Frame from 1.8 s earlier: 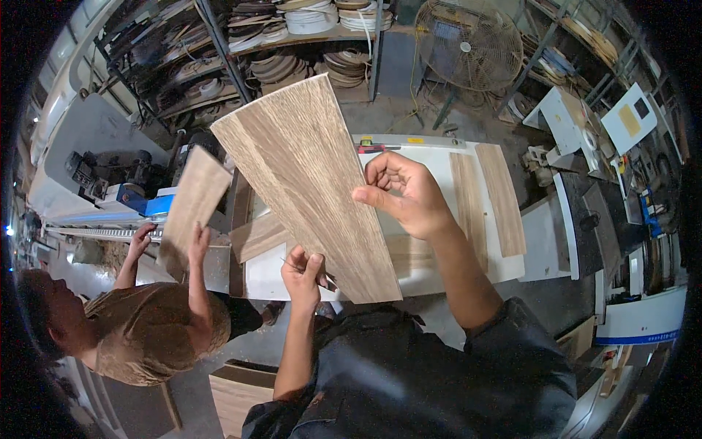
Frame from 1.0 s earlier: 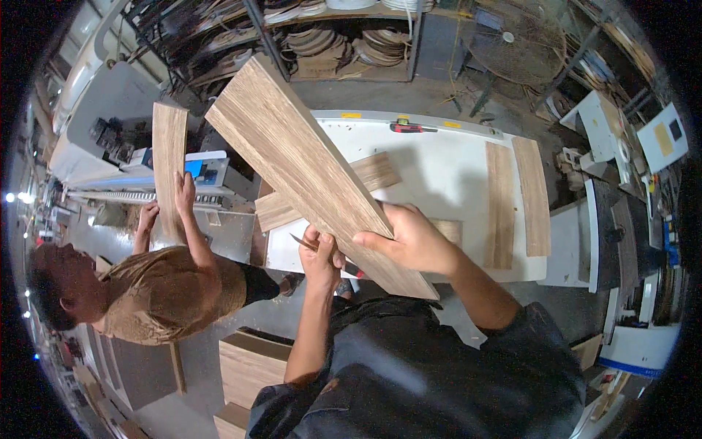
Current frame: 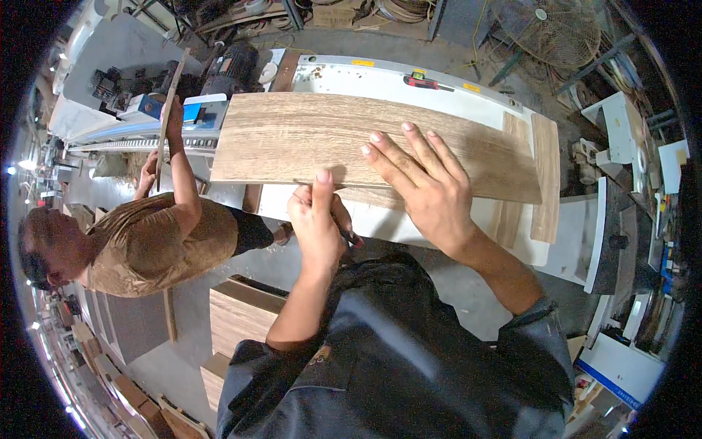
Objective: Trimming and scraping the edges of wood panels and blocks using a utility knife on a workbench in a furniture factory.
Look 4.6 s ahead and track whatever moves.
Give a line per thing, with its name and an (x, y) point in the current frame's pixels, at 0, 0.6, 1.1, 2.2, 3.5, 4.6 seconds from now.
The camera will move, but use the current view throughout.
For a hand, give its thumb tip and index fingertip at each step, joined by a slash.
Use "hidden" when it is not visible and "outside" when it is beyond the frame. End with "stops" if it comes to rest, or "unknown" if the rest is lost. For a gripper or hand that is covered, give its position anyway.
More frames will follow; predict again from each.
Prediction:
wood-grain panel: (378, 145) (377, 143) (388, 143) (406, 142) (410, 141) (436, 148)
red and black utility knife: (340, 225) (315, 212) (328, 206) (303, 201) (301, 210) (328, 213)
left hand: (319, 166)/(338, 189) (306, 167)/(314, 198) (344, 175)/(359, 197) (306, 164)/(310, 182) (303, 181)/(321, 199) (300, 164)/(308, 182)
right hand: (396, 174)/(371, 147) (431, 249)/(437, 248) (492, 196)/(476, 173) (493, 206)/(492, 182) (534, 203)/(525, 173) (479, 181)/(464, 164)

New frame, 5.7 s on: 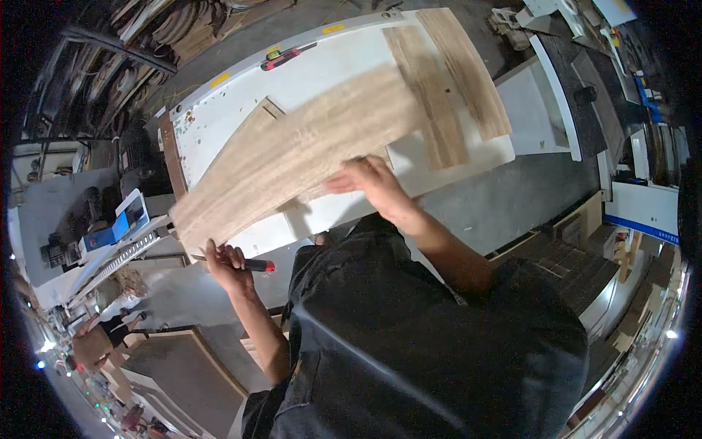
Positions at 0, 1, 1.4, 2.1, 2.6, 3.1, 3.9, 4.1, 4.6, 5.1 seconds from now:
wood-grain panel: (307, 151) (285, 182) (281, 184) (275, 192) (275, 192) (275, 192) hidden hidden hidden hidden
stack of wood-grain panels: (250, 130) (250, 130) (250, 130) (203, 186) (200, 175) (222, 181) (288, 184) (279, 183) (285, 194) (284, 204)
red and black utility knife: (244, 263) (254, 252) (235, 255) (196, 234) (192, 229) (198, 222) (237, 224) (240, 252) (250, 263) (254, 266)
left hand: (206, 240)/(218, 246) (235, 222)/(244, 225) (211, 241)/(219, 241) (199, 228)/(197, 233) (195, 220)/(194, 226) (203, 215)/(200, 218) (244, 218)/(239, 226) (240, 221)/(241, 227) (242, 232)/(236, 225) (248, 239)/(227, 229)
right hand: (343, 160)/(336, 174) (327, 170)/(329, 157) (344, 181)/(340, 162) (286, 125)/(295, 104) (279, 113)/(288, 93) (330, 134)/(344, 112) (377, 157)/(390, 143) (370, 151)/(379, 137) (391, 169)/(396, 145) (392, 180)/(401, 154)

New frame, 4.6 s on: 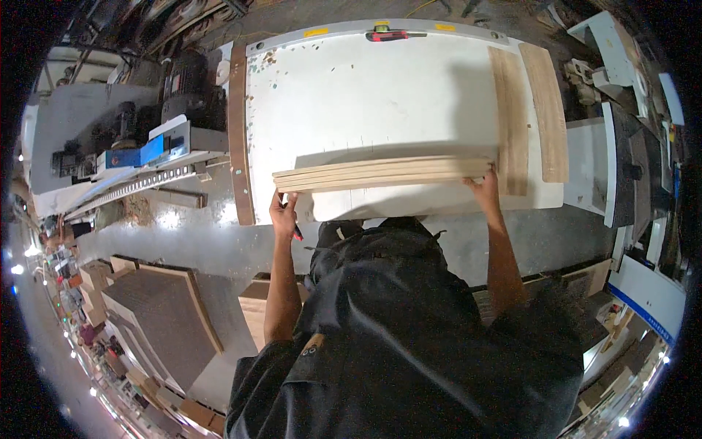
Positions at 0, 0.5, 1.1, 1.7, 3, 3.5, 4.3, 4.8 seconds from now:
stack of wood-grain panels: (384, 172) (382, 183) (384, 183) (384, 183) hidden (375, 142) (340, 138) (320, 126)
red and black utility knife: (294, 227) (301, 232) (288, 224) (294, 233) (339, 199) (348, 170) (338, 243) (247, 185)
left hand: (296, 194)/(290, 184) (303, 203)/(281, 186) (275, 183)/(278, 186) (288, 201)/(276, 189) (356, 166)/(347, 171) (375, 176)/(366, 155) (328, 227)/(341, 236) (205, 137)/(254, 129)
right hand: (462, 178)/(473, 158) (460, 188)/(474, 168) (462, 187)/(476, 165) (461, 188)/(476, 168) (436, 172)/(448, 150) (392, 200)/(390, 133) (352, 168)/(359, 99) (337, 154)/(344, 96)

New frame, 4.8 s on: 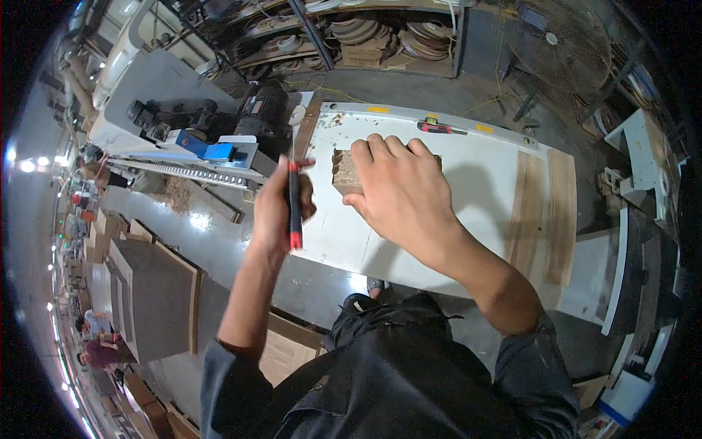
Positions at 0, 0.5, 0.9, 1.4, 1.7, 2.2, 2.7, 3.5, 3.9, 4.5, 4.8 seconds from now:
stack of wood-grain panels: (348, 173) (339, 176) (354, 175) (352, 179) (351, 184) (351, 188) (353, 180) (364, 176) (367, 179) (369, 184) (369, 185)
red and black utility knife: (294, 198) (324, 175) (346, 115) (332, 205) (333, 205) (331, 194) (333, 184) (334, 180) (336, 183) (341, 159) (337, 165)
left hand: (282, 156)/(312, 165) (321, 122)/(343, 150) (351, 119)/(335, 128) (331, 230)/(320, 188) (329, 227)/(323, 188) (321, 217)/(319, 188) (323, 202)/(324, 172) (323, 202)/(322, 171) (322, 206)/(322, 174) (329, 180)/(328, 155) (325, 188)/(323, 161)
right hand: (354, 196)/(368, 162) (358, 193)/(364, 165) (366, 181)/(370, 162) (356, 195)/(370, 164) (356, 198)/(370, 168) (355, 201)/(367, 168) (358, 190)/(371, 158) (367, 198)/(394, 162) (371, 205)/(397, 166) (371, 195)/(394, 159) (370, 201)/(394, 160)

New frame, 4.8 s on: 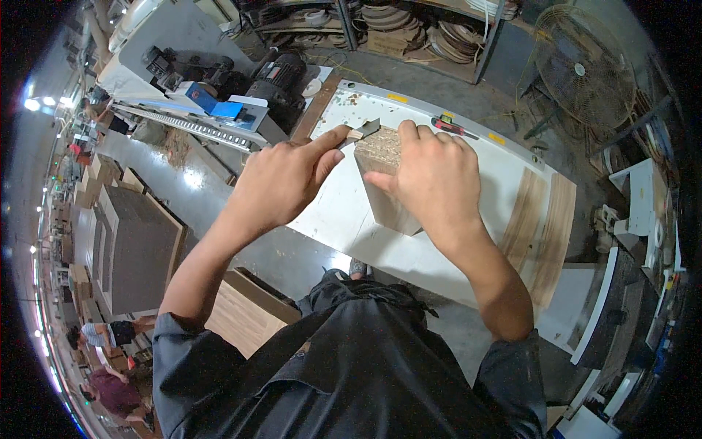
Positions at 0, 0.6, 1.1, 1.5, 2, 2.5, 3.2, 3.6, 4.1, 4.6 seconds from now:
stack of wood-grain panels: (382, 162) (365, 175) (341, 168) (375, 175) (408, 243) (337, 273) (248, 342) (240, 352) (258, 355) (281, 352)
red and black utility knife: (354, 136) (331, 144) (347, 173) (358, 194) (358, 194) (358, 194) (358, 194) (358, 194) hidden hidden
left hand: (340, 155)/(340, 130) (334, 147)/(326, 144) (374, 186)/(382, 173) (394, 226)/(394, 194) (371, 249)/(374, 228) (298, 307)/(290, 293) (281, 357)/(275, 349) (276, 379)/(280, 377) (295, 395)/(296, 393) (306, 378)/(309, 378)
right hand: (379, 179)/(412, 143) (369, 185)/(407, 150) (378, 195)/(416, 163) (377, 195)/(414, 155) (509, 240)/(538, 219) (427, 200)/(430, 192) (262, 228)/(274, 215) (239, 264)/(249, 256) (252, 296)/(265, 285) (290, 291)/(297, 281)

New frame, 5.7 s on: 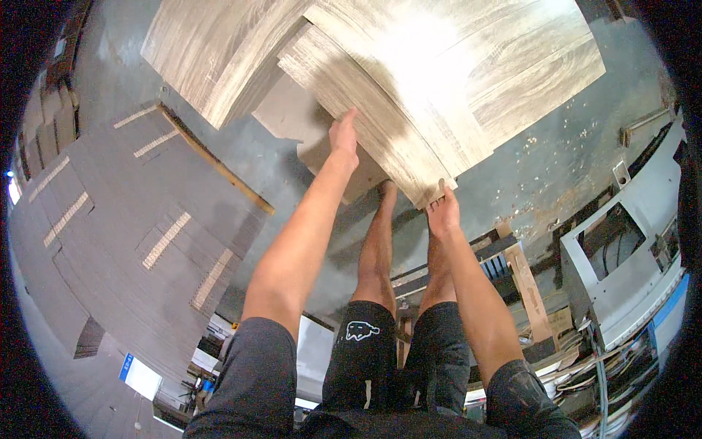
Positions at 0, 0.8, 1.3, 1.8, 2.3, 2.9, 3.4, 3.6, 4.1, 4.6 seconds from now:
red and black utility knife: (501, 383) (501, 383) (501, 383) (501, 383) (501, 383) (501, 383) (501, 383) (501, 383) (500, 383) (536, 368)
left hand: (358, 109)/(352, 116) (372, 185)/(359, 181) (396, 253)/(387, 241) (357, 238)/(350, 228) (320, 239)/(319, 240) (342, 170)/(336, 176) (492, 266)/(489, 253) (508, 337)/(511, 323) (498, 379)/(511, 378) (533, 364)/(543, 363)
right hand: (446, 184)/(439, 180) (442, 201)/(440, 195) (486, 243)/(485, 233) (544, 269)/(544, 256) (493, 329)/(494, 318) (428, 362)/(426, 359) (441, 385)/(441, 382) (440, 387)/(438, 386) (437, 380)/(436, 378) (421, 374)/(419, 369)

